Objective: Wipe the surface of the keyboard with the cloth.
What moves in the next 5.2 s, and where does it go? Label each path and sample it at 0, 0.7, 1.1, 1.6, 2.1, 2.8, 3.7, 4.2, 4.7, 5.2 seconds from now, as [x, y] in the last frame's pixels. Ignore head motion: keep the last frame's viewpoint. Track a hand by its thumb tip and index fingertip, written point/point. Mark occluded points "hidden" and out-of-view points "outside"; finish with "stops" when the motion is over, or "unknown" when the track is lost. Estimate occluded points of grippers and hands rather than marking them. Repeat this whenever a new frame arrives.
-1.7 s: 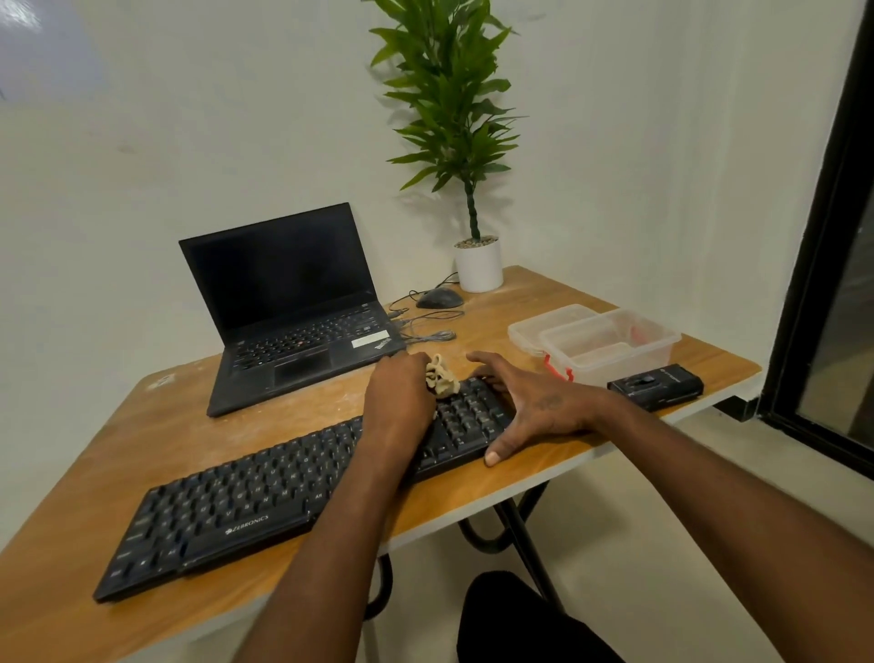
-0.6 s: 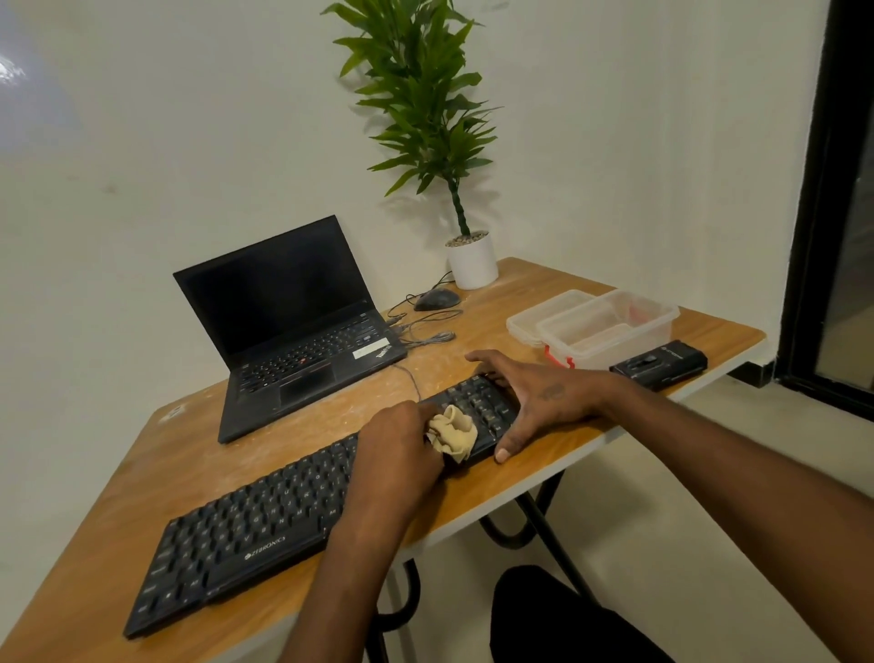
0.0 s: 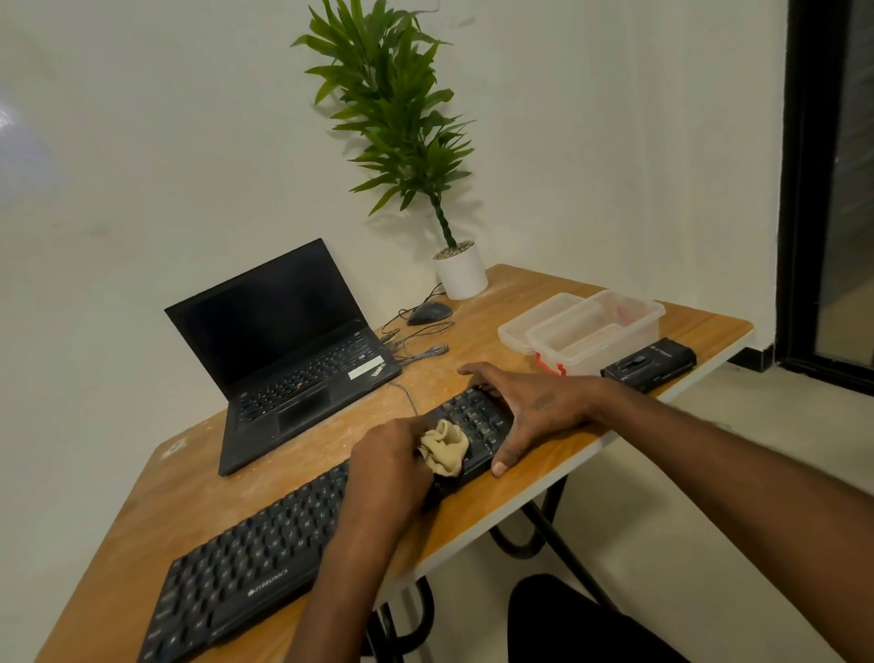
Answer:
crumpled beige cloth: [444, 447] [440, 430] [429, 440] [432, 458] [400, 421] [385, 427] [390, 444] [371, 458] [375, 514] [359, 458]
left hand: [425, 441]/[439, 416] [429, 431]/[435, 415] [415, 437]/[421, 410] [420, 451]/[430, 434] [381, 423]/[389, 399] [366, 430]/[374, 413] [375, 444]/[380, 427] [350, 465]/[362, 445] [367, 509]/[372, 477] [347, 462]/[350, 442]

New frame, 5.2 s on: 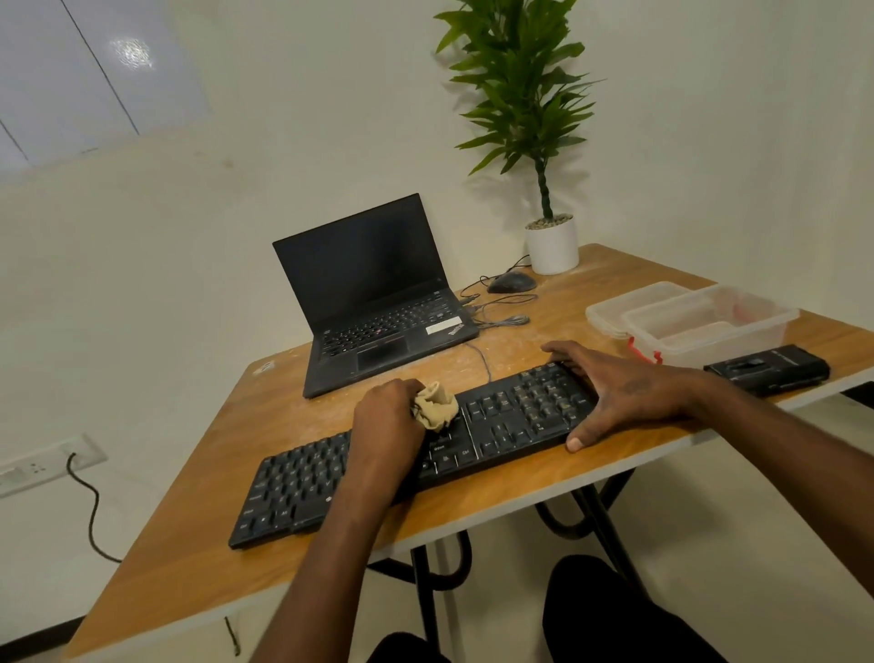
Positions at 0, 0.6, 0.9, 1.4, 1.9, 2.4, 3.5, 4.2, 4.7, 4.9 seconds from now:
crumpled beige cloth: [434, 406] [417, 397] [418, 436] [393, 408] [378, 472] [374, 425] [337, 480] [314, 488] [308, 437] [286, 485]
left hand: [424, 407]/[428, 389] [401, 403]/[409, 380] [409, 431]/[416, 411] [377, 414]/[383, 390] [361, 477]/[377, 445] [359, 430]/[369, 408] [322, 490]/[335, 463] [305, 496]/[314, 471] [289, 446]/[300, 428] [279, 493]/[286, 465]

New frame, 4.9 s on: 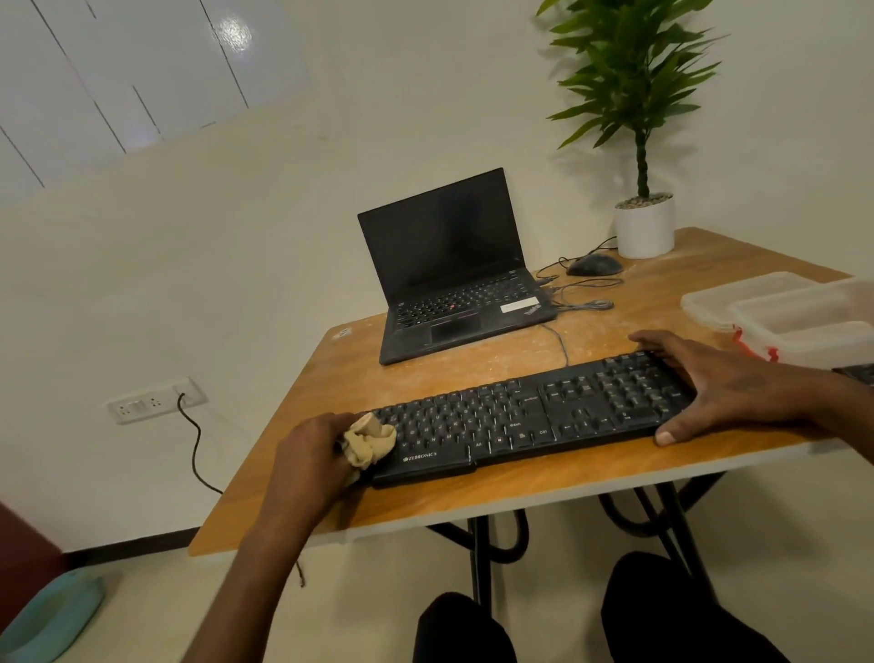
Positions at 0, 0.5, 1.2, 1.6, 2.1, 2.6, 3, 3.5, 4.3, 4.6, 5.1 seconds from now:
crumpled beige cloth: [367, 440] [362, 406] [343, 416] [327, 452] [338, 406] [312, 476] [349, 402] [422, 385] [400, 466] [461, 453] [390, 443]
left hand: [362, 446]/[368, 422] [340, 416]/[352, 397] [324, 424]/[339, 410] [317, 456]/[327, 438] [322, 416]/[332, 405] [296, 477]/[298, 483] [330, 408]/[341, 391] [403, 390]/[418, 370] [369, 470]/[399, 441] [433, 450]/[456, 417] [367, 448]/[388, 417]
right hand: [667, 442]/[626, 337] [660, 440]/[623, 335] [657, 441]/[620, 337] [634, 439]/[612, 339] [637, 440]/[611, 340] [628, 439]/[608, 338] [636, 440]/[610, 338] [651, 436]/[618, 337] [642, 433]/[618, 334] stops

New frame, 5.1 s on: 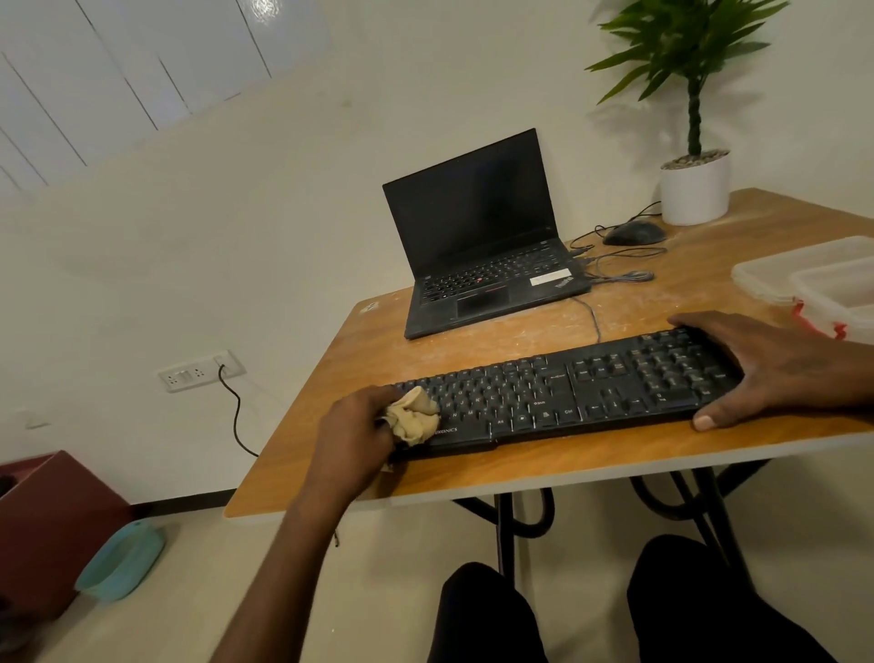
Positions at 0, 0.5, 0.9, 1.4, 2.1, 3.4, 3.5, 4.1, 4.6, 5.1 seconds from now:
crumpled beige cloth: [412, 417] [361, 411] [458, 381] [390, 374] [416, 366] [676, 333] [664, 346] [458, 372] [361, 397] [358, 408]
left hand: [389, 421]/[410, 391] [349, 418]/[359, 398] [441, 383]/[457, 363] [373, 381]/[387, 363] [399, 371]/[413, 357] [651, 343]/[676, 322] [639, 348]/[663, 328] [435, 367]/[457, 353] [335, 406]/[362, 387] [347, 413]/[367, 398]
right hand: [684, 412]/[660, 306] [688, 412]/[660, 307] [685, 414]/[660, 307] [693, 412]/[659, 306] [706, 420]/[666, 314] [707, 427]/[683, 282] [708, 428]/[681, 284] [707, 430]/[673, 289] [707, 431]/[668, 296] [705, 430]/[666, 298]

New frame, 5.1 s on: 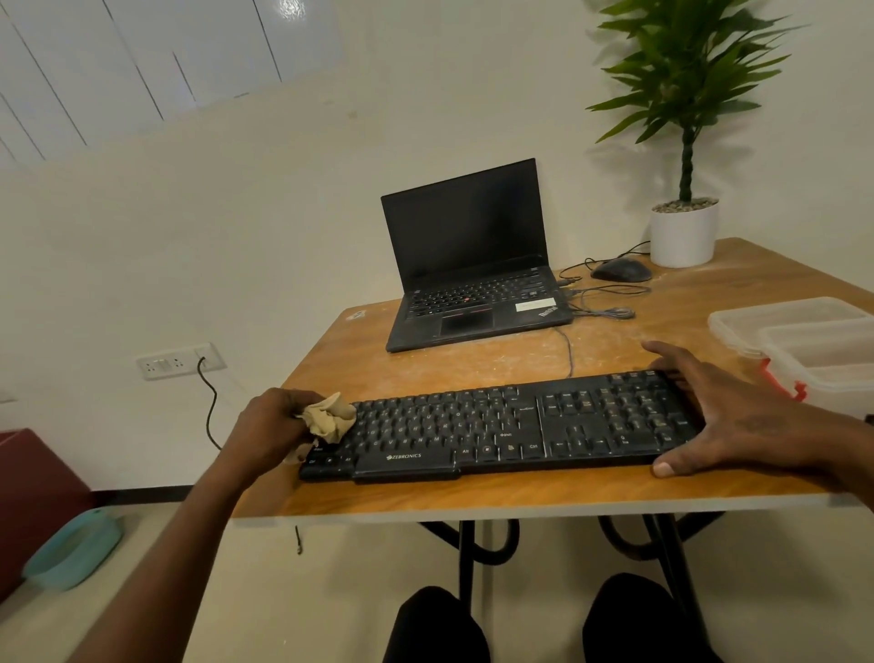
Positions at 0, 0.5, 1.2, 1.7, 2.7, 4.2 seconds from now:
crumpled beige cloth: [328, 418] [437, 401] [621, 392] [659, 398] [445, 416] [437, 424]
left hand: [316, 422]/[337, 409] [427, 398]/[442, 388] [607, 390]/[624, 374] [640, 396]/[665, 379] [422, 415]/[451, 404] [432, 430]/[451, 408]

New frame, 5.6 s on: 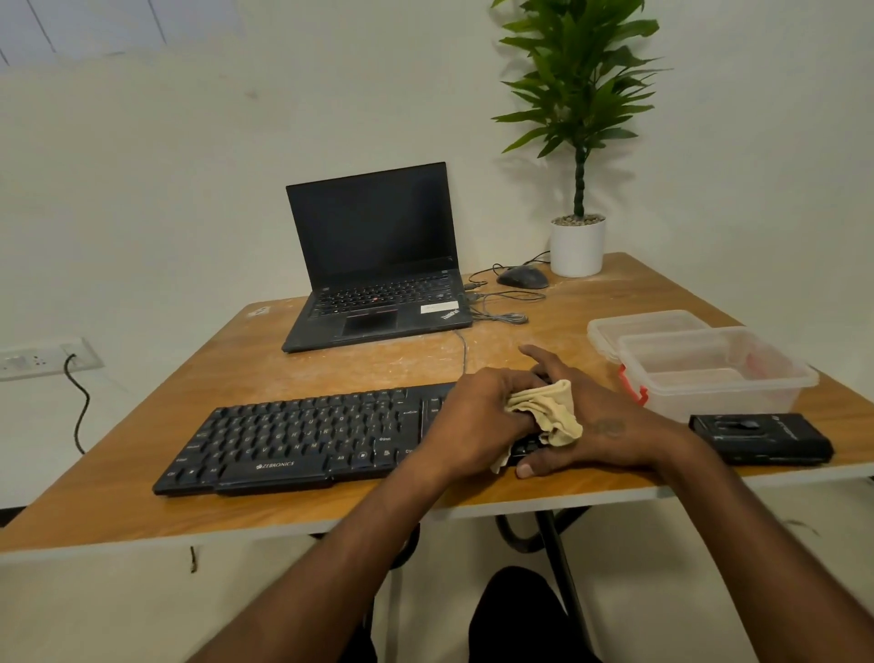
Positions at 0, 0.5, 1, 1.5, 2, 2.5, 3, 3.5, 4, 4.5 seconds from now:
crumpled beige cloth: [548, 411] [518, 440] [376, 454] [207, 473] [195, 455] [230, 394] [372, 376] [485, 365] [536, 380] [536, 415]
left hand: [536, 418]/[555, 401] [492, 435]/[517, 415] [336, 440]/[377, 418] [161, 478]/[212, 451] [149, 468]/[195, 437] [204, 400]/[228, 382] [355, 373]/[369, 360] [480, 366]/[487, 356] [530, 387]/[537, 376] [528, 428]/[541, 407]
right hand: [523, 471]/[519, 340] [522, 479]/[514, 343] [520, 481]/[512, 346] [518, 481]/[508, 346] [516, 481]/[506, 347] [517, 483]/[503, 352] [516, 479]/[509, 349] [518, 478]/[517, 339] [518, 477]/[530, 326] [513, 477]/[523, 329]

